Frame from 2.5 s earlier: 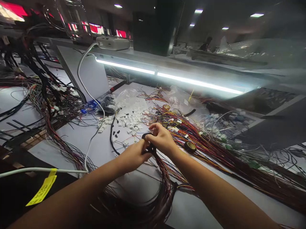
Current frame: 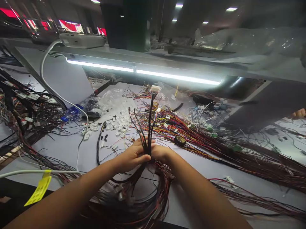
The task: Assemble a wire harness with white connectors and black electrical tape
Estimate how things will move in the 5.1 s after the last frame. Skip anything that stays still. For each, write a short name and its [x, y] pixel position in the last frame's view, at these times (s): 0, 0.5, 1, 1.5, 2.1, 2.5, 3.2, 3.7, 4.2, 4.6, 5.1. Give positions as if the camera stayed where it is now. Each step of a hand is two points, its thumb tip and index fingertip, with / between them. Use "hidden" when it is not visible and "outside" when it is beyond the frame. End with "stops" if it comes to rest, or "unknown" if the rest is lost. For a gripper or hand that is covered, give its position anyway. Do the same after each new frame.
branched wire harness with black taped trunk and white connectors: [149, 159] [142, 157] [141, 160] [145, 161] [138, 154] [139, 156] [145, 164] [141, 156] [140, 154] [144, 165] [142, 157]
black electrical tape roll: hidden [128, 157] [142, 164] [146, 154] [136, 162] [138, 164] [139, 167] [140, 170] [143, 165] [146, 158] [144, 173]
left hand: [152, 158]/[156, 151] [146, 152]/[135, 156] [142, 151]/[145, 148] [144, 158]/[145, 157] unknown
right hand: [139, 153]/[140, 151] [144, 162]/[141, 156] [147, 163]/[142, 156] [137, 162]/[138, 156] [146, 165]/[142, 147] [146, 164]/[139, 159] [143, 168]/[137, 166] [146, 162]/[139, 151] [146, 167]/[140, 149] [143, 166]/[139, 165] [150, 167]/[143, 161]

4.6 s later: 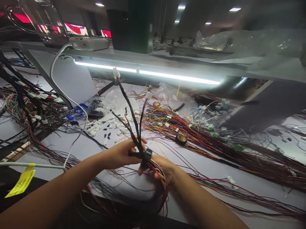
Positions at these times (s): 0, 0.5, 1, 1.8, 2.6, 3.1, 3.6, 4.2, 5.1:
branched wire harness with black taped trunk and white connectors: [145, 162] [144, 153] [146, 157] [142, 159] [147, 150] [146, 153] [140, 155] [133, 145] [137, 148]
black electrical tape roll: [148, 155] [146, 168] [141, 172] [132, 171] [153, 145] [152, 146] [133, 156] [118, 149] [127, 160]
left hand: [141, 163]/[145, 153] [143, 156]/[146, 149] [142, 157]/[145, 151] [138, 153]/[141, 146] [136, 142]/[137, 135] [143, 141]/[147, 141] [139, 140]/[143, 142] [129, 132]/[131, 132] [134, 136]/[139, 133]
right hand: [144, 162]/[141, 161] [151, 163]/[145, 157] [151, 160]/[146, 156] [144, 165]/[147, 175] [151, 144]/[148, 152] [147, 146]/[144, 150] [139, 152]/[134, 173] [133, 164]/[136, 147] [139, 159]/[136, 150]

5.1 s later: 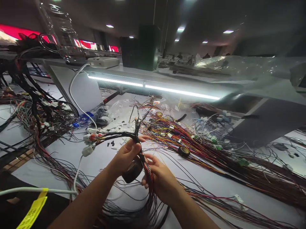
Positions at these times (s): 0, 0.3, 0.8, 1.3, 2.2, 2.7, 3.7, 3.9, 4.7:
branched wire harness with black taped trunk and white connectors: [142, 158] [144, 154] [145, 163] [145, 164] [147, 159] [149, 167] [152, 168] [153, 170] [154, 170]
black electrical tape roll: [132, 170] [137, 170] [159, 165] [137, 175] [141, 177] [146, 179] [149, 179] [145, 182] [147, 181]
left hand: [140, 146]/[145, 143] [144, 144]/[145, 140] [142, 153]/[149, 159] [144, 153]/[151, 157] [151, 155]/[152, 155] [146, 156]/[156, 161] [151, 165]/[153, 166] [154, 165]/[153, 166] [156, 163]/[154, 164]
right hand: [144, 170]/[141, 160] [149, 170]/[139, 160] [156, 166]/[155, 161] [152, 170]/[146, 175] [149, 177]/[143, 167] [143, 177]/[144, 182] [146, 177]/[143, 182] [156, 182]/[155, 169] [159, 183]/[158, 168]

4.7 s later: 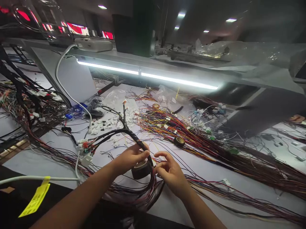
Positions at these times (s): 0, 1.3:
branched wire harness with black taped trunk and white connectors: [149, 159] [108, 174]
left hand: [150, 152]/[149, 154] [115, 181]/[117, 182]

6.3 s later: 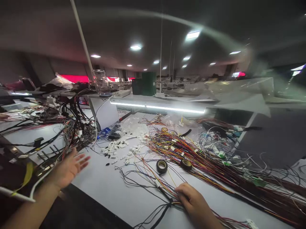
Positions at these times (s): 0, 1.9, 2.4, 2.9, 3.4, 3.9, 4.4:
partly taped wire harness with loose multicolored wires: [171, 202] [163, 188] [160, 187] [164, 189] [171, 193] [171, 192] [167, 187]
left hand: [80, 149]/[82, 150] [154, 184]/[156, 172] [153, 188]/[154, 172] [153, 172]/[155, 161] [142, 157]/[146, 153] [155, 221]/[151, 216] [141, 181]/[142, 182]
right hand: [179, 193]/[175, 194] [171, 188]/[167, 177] unknown

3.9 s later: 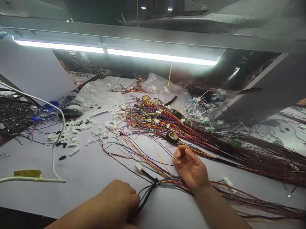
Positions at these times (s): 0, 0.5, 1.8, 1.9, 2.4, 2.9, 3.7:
partly taped wire harness with loose multicolored wires: [156, 182] [150, 180] [156, 180] [155, 183] [149, 189] [152, 193] [150, 201]
left hand: [136, 221]/[131, 216] [109, 188]/[113, 185] [117, 228]/[131, 200] [110, 195]/[121, 182] [132, 192]/[143, 176] [137, 186]/[131, 170] [138, 171]/[145, 155]
right hand: [186, 149]/[180, 148] [155, 189]/[143, 184] [161, 182]/[150, 185] [158, 190]/[147, 196] [139, 224]/[130, 223] [156, 182]/[148, 177] [149, 194]/[140, 179]

